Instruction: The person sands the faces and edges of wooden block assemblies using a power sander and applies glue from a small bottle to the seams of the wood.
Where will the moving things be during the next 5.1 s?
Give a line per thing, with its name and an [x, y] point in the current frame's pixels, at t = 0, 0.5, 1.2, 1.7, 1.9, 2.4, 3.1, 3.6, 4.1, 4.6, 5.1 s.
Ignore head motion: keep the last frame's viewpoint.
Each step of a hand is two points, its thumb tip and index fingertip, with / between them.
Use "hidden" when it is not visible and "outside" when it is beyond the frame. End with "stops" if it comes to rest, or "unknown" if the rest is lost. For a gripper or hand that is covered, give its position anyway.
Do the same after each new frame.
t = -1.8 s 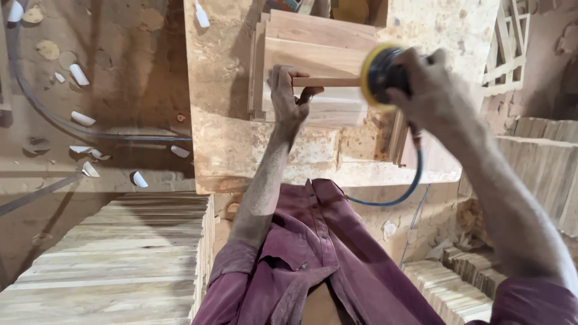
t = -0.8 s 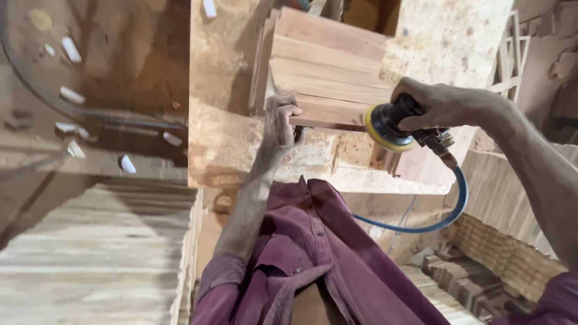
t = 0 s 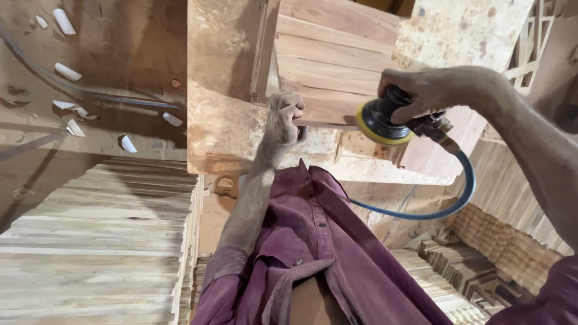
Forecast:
yellow and black air sander: [390, 116] [487, 114] [509, 171] [467, 48] [435, 30] [342, 21] [454, 28] [383, 20] [505, 110] [505, 108] [469, 62]
pinkish wooden panel: [334, 83] [369, 73] [376, 29] [374, 44] [363, 45] [431, 48] [372, 33] [388, 36] [369, 29] [404, 56] [388, 61]
left hand: [305, 115]/[300, 109] [322, 72]/[303, 58] [442, 10]/[437, 16] [299, 49]/[293, 40] [301, 47]/[297, 39] [310, 46]/[313, 33] [307, 27]/[303, 16] [308, 39]/[308, 26] [440, 21]/outside [330, 35]/[330, 17] [327, 52]/[319, 44]
right hand: [390, 120]/[386, 95] [479, 130]/[525, 98] [508, 181]/[541, 193] [482, 31]/[517, 2] [441, 15]/outside outside outside outside [503, 107]/[547, 108] [513, 105]/[533, 102] [490, 36]/[488, 24]

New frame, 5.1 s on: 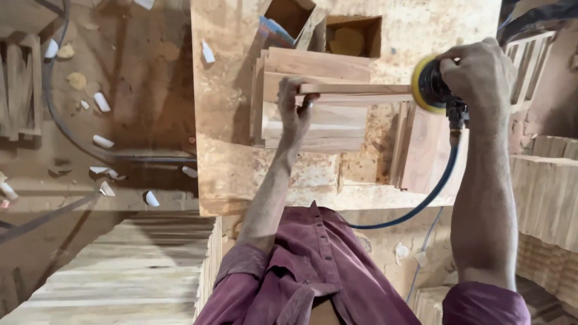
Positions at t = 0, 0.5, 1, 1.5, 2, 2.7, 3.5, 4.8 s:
yellow and black air sander: [437, 85] [332, 69] [336, 37] [420, 42] [458, 52] [320, 37] outside [385, 127]
pinkish wooden panel: [366, 91] [324, 92] [407, 77] [364, 72] [373, 72] [387, 64] [365, 62] [335, 104]
left hand: [315, 90]/[306, 84] [327, 95]/[319, 88] [316, 86]/[313, 80] [315, 77]/[313, 71] [319, 74]/[313, 69] [321, 70]/[310, 55] [397, 47]/[393, 46] [301, 97]/[280, 87]
right hand: [449, 62]/[446, 54] [352, 72]/[354, 70] [336, 47]/[343, 51] [420, 48]/[422, 40] [466, 42]/[466, 35] [323, 30]/[326, 34] [573, 193]/outside [391, 120]/[407, 86]

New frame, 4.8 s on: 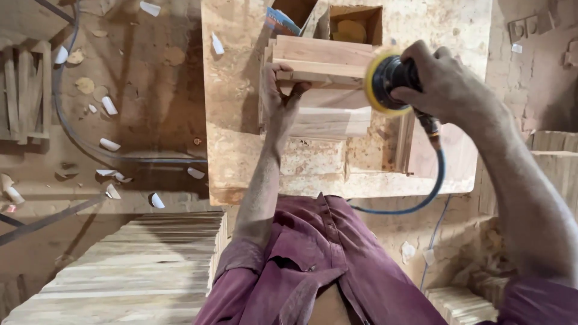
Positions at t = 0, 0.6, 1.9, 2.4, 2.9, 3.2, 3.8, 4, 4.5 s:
yellow and black air sander: [396, 83] [303, 68] [319, 77] [487, 85] [377, 107] [390, 109] [390, 109] [390, 109] [385, 92]
pinkish wooden panel: [341, 86] [292, 75] hidden [360, 80] [328, 54] [369, 26] [449, 125] [453, 133] [443, 135]
left hand: [309, 82]/[290, 71] [313, 83]/[292, 70] [301, 79]/[295, 68] [308, 77]/[292, 65] [243, 57]/[237, 55] [285, 40]/[284, 43] [430, 98]/[427, 94] [437, 105]/[427, 90] [353, 108]/[353, 102]
right hand: [396, 95]/[409, 61] [325, 90]/[328, 56] [320, 90]/[319, 45] [467, 93]/[512, 58] [355, 115]/[379, 92] [402, 110]/[389, 97] [423, 178]/[412, 173] [430, 185]/[415, 179] [335, 124]/[352, 107]

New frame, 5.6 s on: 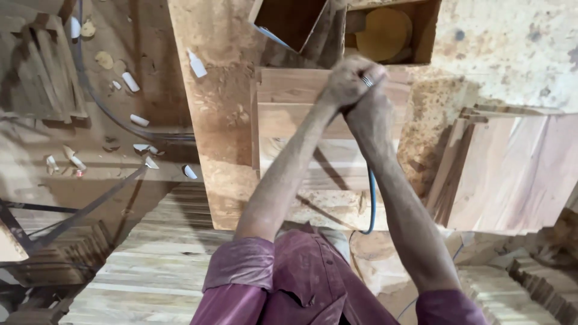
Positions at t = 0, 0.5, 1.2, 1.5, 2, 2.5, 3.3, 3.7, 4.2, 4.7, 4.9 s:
yellow and black air sander: [363, 83] [252, 86] [377, 95] [416, 142] [366, 127] [314, 134] [262, 178] [314, 150] [392, 163] [370, 190] [387, 153]
left hand: [384, 69]/[384, 73] [261, 60]/[274, 66] [382, 71]/[378, 77] [425, 133]/[420, 138] [382, 117]/[380, 123] [350, 99]/[350, 106] [289, 129]/[294, 130] [344, 105]/[342, 108] [410, 131]/[406, 131] [383, 163]/[379, 162] [391, 128]/[386, 129]
right hand: [348, 93]/[377, 69] [256, 96]/[273, 66] [347, 98]/[377, 80] [385, 144]/[424, 131] [355, 112]/[380, 92] [321, 123]/[351, 97] [281, 147]/[295, 126] [316, 136]/[339, 114] [376, 146]/[403, 133] [356, 180]/[378, 159] [367, 123]/[396, 114]

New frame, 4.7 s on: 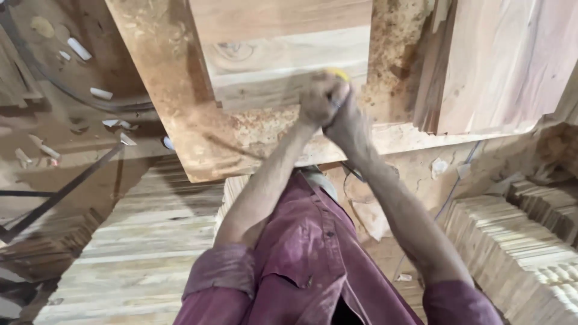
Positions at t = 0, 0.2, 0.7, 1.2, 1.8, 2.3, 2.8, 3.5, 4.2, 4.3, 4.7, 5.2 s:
yellow and black air sander: [334, 88] [355, 28] [298, 35] [253, 41] [318, 84] [258, 109] [411, 66] [350, 54] [288, 42] [293, 40] [404, 61] [305, 113]
two-tone wooden panel with knot: [287, 36] [287, 36] [287, 36] [287, 36] [287, 36] [287, 36] [287, 36] [287, 36] [287, 36] [287, 36] [287, 36] [305, 24]
left hand: [354, 77]/[351, 80] [359, 34]/[356, 41] [310, 31]/[313, 38] [258, 21]/[266, 28] [329, 80]/[335, 85] [257, 101]/[262, 89] [298, 65]/[274, 31] [294, 100]/[300, 82] [221, 117]/[216, 101] [225, 102]/[223, 81] [287, 54]/[271, 15] outside
right hand: [328, 108]/[349, 78] [332, 35]/[363, 16] [289, 62]/[319, 25] [248, 56]/[257, 32] [311, 109]/[331, 81] [257, 127]/[252, 105] [420, 54]/[445, 51] unknown

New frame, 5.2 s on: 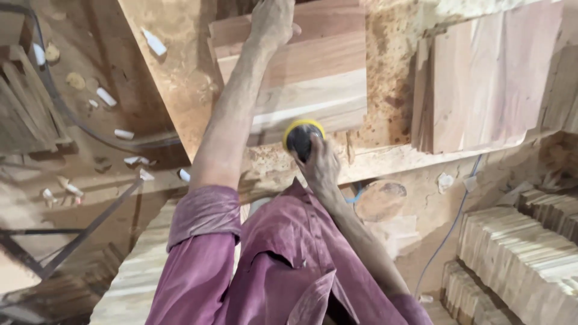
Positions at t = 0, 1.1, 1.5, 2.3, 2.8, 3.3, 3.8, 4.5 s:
yellow and black air sander: [304, 139] [345, 101] [303, 22] [231, 54] [258, 48] [291, 43] [335, 48] [343, 98]
two-tone wooden panel with knot: [296, 72] [296, 101] [288, 95] [281, 88] stops
left hand: [303, 29]/[295, 1] [246, 97]/[216, 94] [245, 96]/[215, 93] [226, 32]/[220, 13] [277, 28]/[273, 38] [311, 25]/[306, 31] [358, 39]/[352, 44] [371, 100]/[365, 104]
right hand: [294, 153]/[313, 136] [339, 101]/[344, 95] [306, 20]/[309, 14] [217, 45]/[217, 32] [242, 43]/[251, 26] [269, 39]/[280, 21] [312, 50]/[328, 30] [357, 73]/[346, 65]

